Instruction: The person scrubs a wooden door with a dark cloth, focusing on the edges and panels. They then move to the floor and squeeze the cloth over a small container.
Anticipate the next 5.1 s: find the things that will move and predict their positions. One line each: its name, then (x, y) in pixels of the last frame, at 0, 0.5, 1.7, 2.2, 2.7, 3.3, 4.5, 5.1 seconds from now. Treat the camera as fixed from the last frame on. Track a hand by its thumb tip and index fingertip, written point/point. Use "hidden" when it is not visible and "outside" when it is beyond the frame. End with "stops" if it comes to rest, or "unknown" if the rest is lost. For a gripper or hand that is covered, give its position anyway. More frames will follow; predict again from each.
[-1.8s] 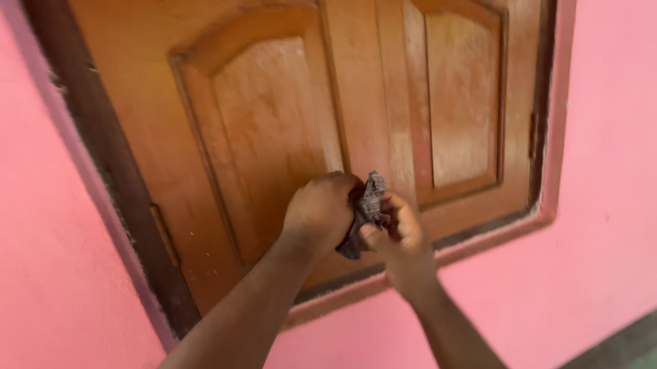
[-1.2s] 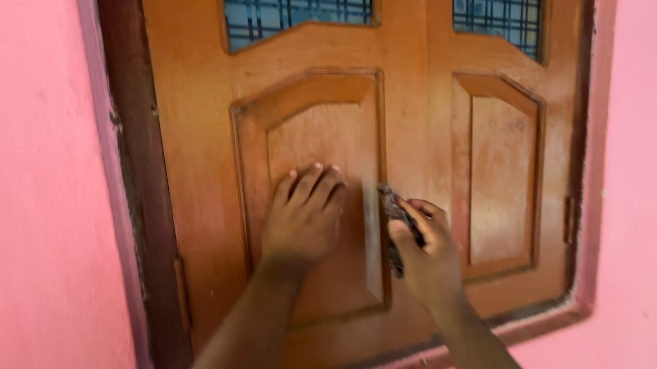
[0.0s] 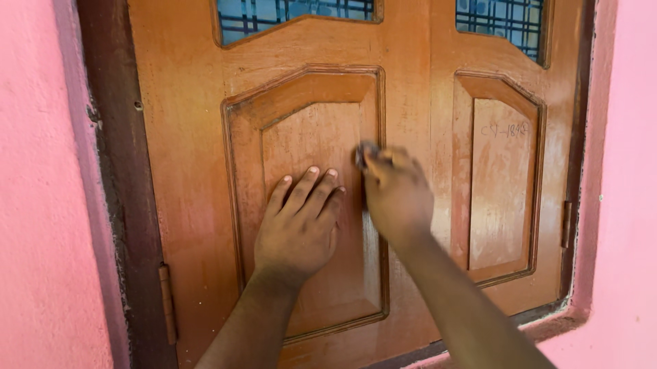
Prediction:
dark cloth: (366, 155) (370, 175) (327, 195) (319, 164) (298, 137) (274, 152) (310, 126) (264, 167)
left hand: (331, 217)/(338, 187) (334, 217)/(338, 188) (297, 211)/(302, 179) (283, 197)/(270, 158) (263, 183)/(260, 145) (258, 178)/(249, 149) (261, 186)/(249, 151) (230, 196)/(216, 151)
right hand: (372, 174)/(368, 158) (375, 194)/(368, 173) (343, 205)/(321, 191) (329, 177)/(310, 163) (313, 149)/(295, 136) (280, 173)/(260, 155) (322, 141)/(322, 116) (272, 183)/(257, 169)

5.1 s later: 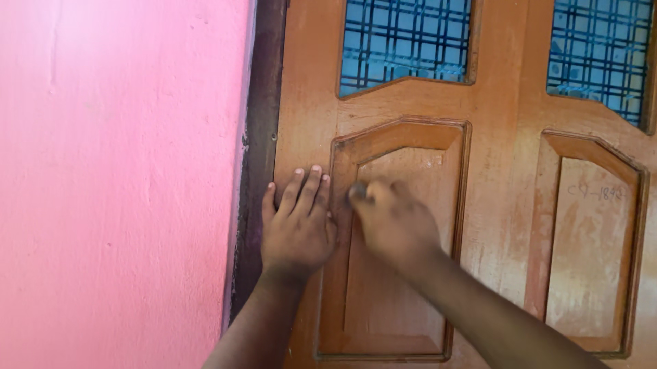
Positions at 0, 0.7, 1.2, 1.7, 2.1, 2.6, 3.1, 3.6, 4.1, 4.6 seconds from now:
dark cloth: (357, 194) (344, 171) (335, 196) (338, 161) (334, 199) (325, 184) (323, 182) (308, 181) (283, 177) (286, 191)
left hand: (327, 214)/(323, 176) (324, 212)/(321, 177) (322, 215)/(322, 177) (323, 217)/(322, 179) (318, 207)/(304, 170) (290, 220)/(296, 183) (263, 214)/(265, 188) (261, 211)/(265, 198) (252, 210)/(258, 199) (265, 215)/(267, 204)
right hand: (363, 209)/(350, 195) (347, 183)/(349, 182) (343, 194)/(337, 193) (344, 160)/(353, 159) (343, 206)/(341, 201) (332, 191)/(330, 177) (330, 186)/(328, 180) (314, 183)/(316, 182) (291, 178)/(289, 176) (294, 193)/(296, 192)

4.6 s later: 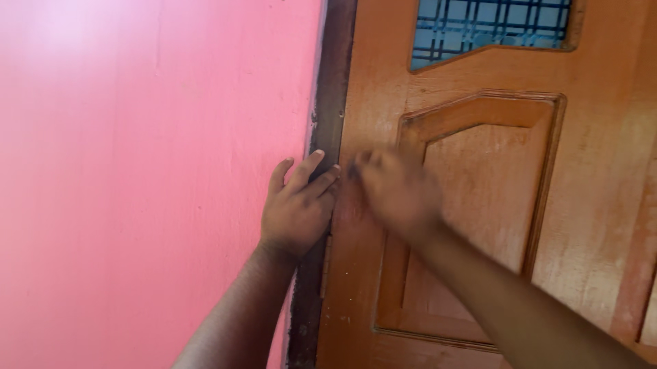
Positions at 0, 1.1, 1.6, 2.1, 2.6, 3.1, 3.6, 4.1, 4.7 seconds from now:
dark cloth: (354, 169) (380, 217) (375, 257) (354, 273) (341, 274) (346, 277) (382, 270) (395, 265) (394, 235)
left hand: (333, 191)/(335, 181) (328, 244)/(328, 230) (326, 242)/(327, 235) (327, 244)/(326, 235) (324, 245)/(322, 237) (325, 248)/(325, 235) (341, 259)/(354, 236) (373, 238)/(385, 211) (366, 244)/(383, 214)
right hand: (362, 171)/(364, 170) (388, 232)/(389, 215) (385, 265)/(379, 247) (363, 270)/(357, 265) (351, 285)/(344, 278) (352, 291)/(342, 275) (392, 273)/(387, 260) (400, 281)/(391, 272) (406, 241)/(399, 230)

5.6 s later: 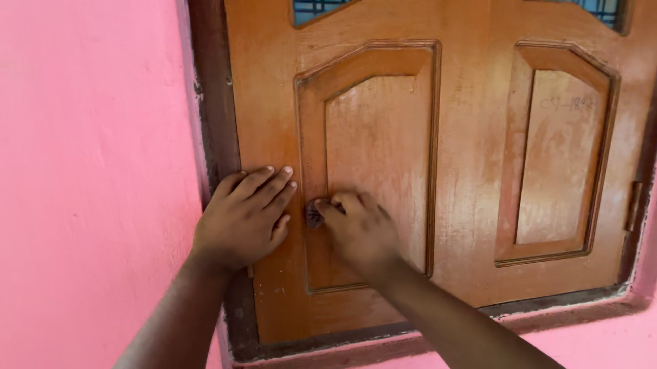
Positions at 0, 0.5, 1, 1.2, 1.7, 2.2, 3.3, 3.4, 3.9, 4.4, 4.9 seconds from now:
dark cloth: (315, 213) (330, 188) (338, 177) (324, 208) (333, 218) (347, 201) (364, 187) (363, 210) (380, 204) (403, 193) (415, 175)
left hand: (285, 216)/(291, 182) (285, 215)/(291, 183) (284, 211)/(292, 183) (282, 211)/(293, 184) (284, 210)/(293, 183) (323, 203)/(312, 170) (321, 216)/(321, 182) (328, 217)/(329, 183) (338, 229)/(338, 192) (338, 228)/(338, 193) (386, 216)/(384, 183)
right hand: (335, 222)/(317, 203) (345, 183)/(337, 177) (352, 180)/(347, 170) (337, 213)/(328, 198) (350, 223)/(338, 206) (359, 207)/(350, 191) (375, 199)/(371, 181) (375, 213)/(370, 196) (390, 211)/(387, 196) (414, 202)/(412, 186) (428, 187)/(421, 174)

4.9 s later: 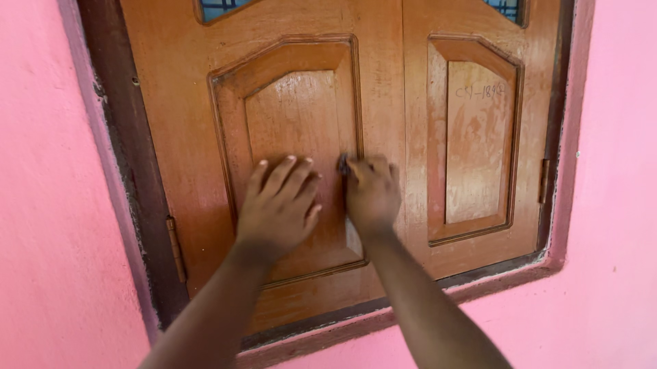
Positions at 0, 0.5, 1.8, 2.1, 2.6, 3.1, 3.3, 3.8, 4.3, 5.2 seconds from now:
dark cloth: (344, 165) (348, 163) (348, 223) (346, 217) (351, 235) (355, 253) (337, 269) (324, 265) (349, 249) (298, 275)
left hand: (315, 207)/(312, 175) (317, 205)/(318, 178) (319, 240)/(325, 214) (319, 238)/(323, 214) (332, 254)/(328, 222) (325, 243)/(328, 218) (305, 270)/(313, 246) (302, 280)/(306, 250) (301, 280)/(303, 252) (269, 291)/(266, 257)
right hand: (357, 176)/(350, 164) (357, 172)/(355, 160) (356, 227)/(350, 214) (354, 225)/(351, 213) (358, 241)/(357, 229) (362, 261)/(359, 250) (345, 270)/(342, 265) (337, 272)/(335, 262) (354, 257)/(353, 245) (309, 280)/(305, 268)

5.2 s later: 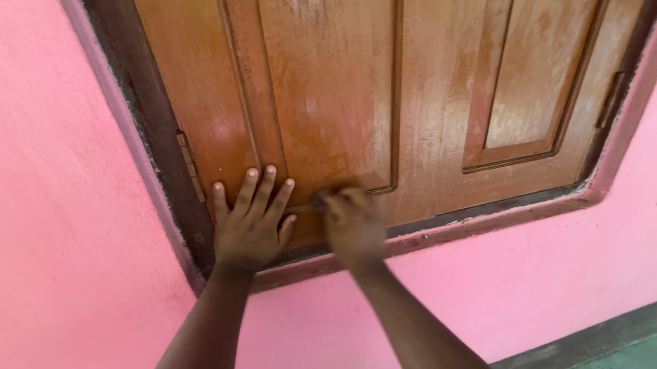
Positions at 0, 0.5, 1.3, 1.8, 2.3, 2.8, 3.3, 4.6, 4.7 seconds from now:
dark cloth: (322, 201) (337, 191) (366, 183) (300, 207) (354, 166) (366, 125) (330, 150) (291, 161) (291, 179)
left hand: (292, 216)/(288, 181) (292, 215)/(288, 182) (291, 213)/(286, 180) (291, 215)/(288, 182) (292, 215)/(286, 181) (292, 216)/(286, 183) (290, 217)/(285, 184) (287, 211)/(265, 175) (286, 211)/(265, 175)
right hand: (333, 206)/(329, 194) (341, 196)/(339, 183) (369, 190)/(373, 180) (310, 219)/(306, 205) (363, 171)/(359, 159) (381, 132)/(372, 118) (343, 160)/(331, 149) (305, 168)/(294, 161) (302, 180)/(292, 174)

